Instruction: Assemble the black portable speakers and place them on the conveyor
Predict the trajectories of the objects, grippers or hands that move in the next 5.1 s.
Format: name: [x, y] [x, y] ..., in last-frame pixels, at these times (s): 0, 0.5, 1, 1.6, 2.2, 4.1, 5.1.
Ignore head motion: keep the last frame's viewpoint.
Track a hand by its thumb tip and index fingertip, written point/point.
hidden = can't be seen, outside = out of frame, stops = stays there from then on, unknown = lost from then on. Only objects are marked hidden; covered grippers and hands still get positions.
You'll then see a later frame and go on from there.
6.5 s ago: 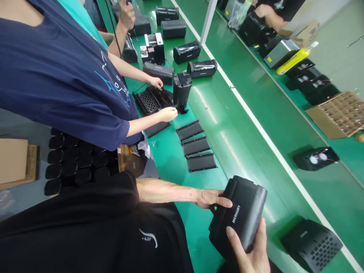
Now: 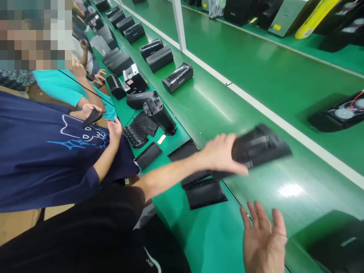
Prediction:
black portable speaker: [259, 148] outside outside [209, 220] stops
curved black grille panel: [206, 195] [206, 195] [207, 202] [216, 272] outside outside outside
left hand: [246, 172]/[236, 141] [213, 205]/[212, 199] [217, 197]/[214, 186] [218, 249]/[208, 248] [225, 257]/[229, 249] [207, 261]/[203, 254] outside/[203, 256]
right hand: [274, 237]/[268, 214] outside/[233, 263] outside outside outside outside outside

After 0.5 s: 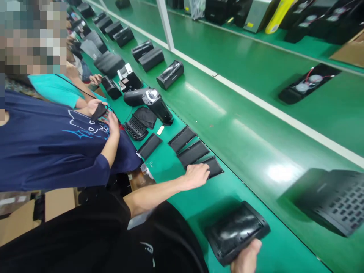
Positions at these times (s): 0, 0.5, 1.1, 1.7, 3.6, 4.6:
black portable speaker: [238, 231] [237, 233] [211, 187] stops
curved black grille panel: [212, 168] [208, 176] [221, 225] [221, 238] [220, 245] [222, 243]
left hand: [213, 175]/[212, 173] [216, 168]/[212, 161] [220, 202]/[212, 204] [226, 202]/[229, 202] [212, 210]/[209, 211] [210, 221]/[208, 213]
right hand: [255, 237]/[236, 225] [251, 233]/[246, 234] [230, 241]/[230, 228] [236, 256]/[230, 239] [243, 266]/[243, 248] [240, 261]/[242, 260]

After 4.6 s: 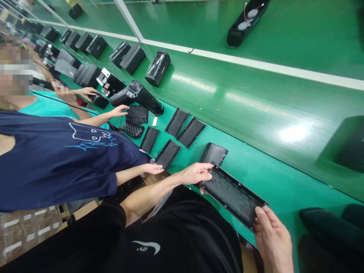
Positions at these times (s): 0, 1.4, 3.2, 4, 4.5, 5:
black portable speaker: [214, 155] [214, 155] hidden hidden hidden [248, 208]
curved black grille panel: [234, 196] [231, 192] [205, 186] [228, 198] [226, 204] [227, 206]
left hand: [217, 179]/[216, 176] [209, 176]/[214, 174] [186, 165]/[223, 174] [214, 186]/[247, 185] [226, 194]/[242, 196] [230, 192]/[246, 193]

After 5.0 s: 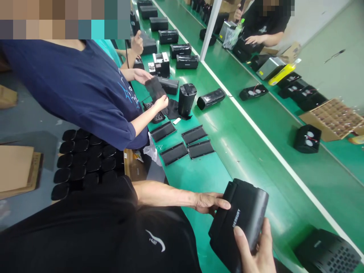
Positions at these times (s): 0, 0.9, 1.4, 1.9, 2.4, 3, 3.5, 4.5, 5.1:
black portable speaker: [242, 221] [234, 215] [220, 242] [207, 241] [205, 241] [201, 241] [198, 236] [240, 242] [206, 244]
left hand: [228, 206]/[239, 212] [232, 203]/[233, 199] [210, 211]/[226, 195] [199, 212]/[212, 198] [194, 214]/[207, 197] [189, 212]/[202, 195] [192, 209]/[200, 193] [214, 212]/[218, 217] [200, 214]/[210, 197]
right hand: [239, 224]/[266, 220] [221, 230]/[258, 245] outside/[232, 261] outside/[218, 257] outside/[216, 255] outside/[220, 259] [204, 267]/[220, 259] [221, 249]/[243, 244] [210, 272]/[230, 261]

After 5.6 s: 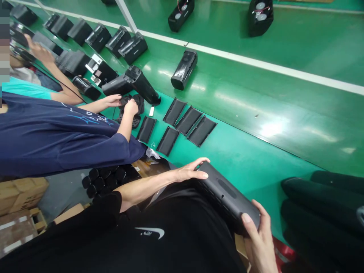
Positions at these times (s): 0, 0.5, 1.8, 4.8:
black portable speaker: [229, 197] [226, 191] [300, 119] [300, 119]
curved black grille panel: [202, 131] [202, 131] [202, 131] [214, 157]
left hand: [208, 177]/[211, 162] [215, 163]/[214, 164] [192, 141]/[192, 141] [200, 136]/[225, 150]

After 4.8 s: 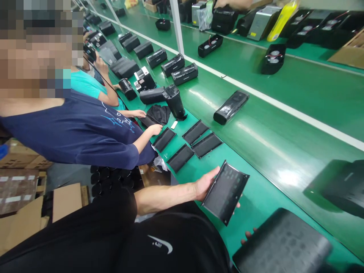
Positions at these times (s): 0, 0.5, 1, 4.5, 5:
black portable speaker: hidden [271, 235] hidden [275, 228] [236, 244]
left hand: [216, 165]/[241, 190] [214, 167]/[241, 194] [213, 163]/[236, 188] [233, 211]/[247, 204] [215, 216]/[223, 194]

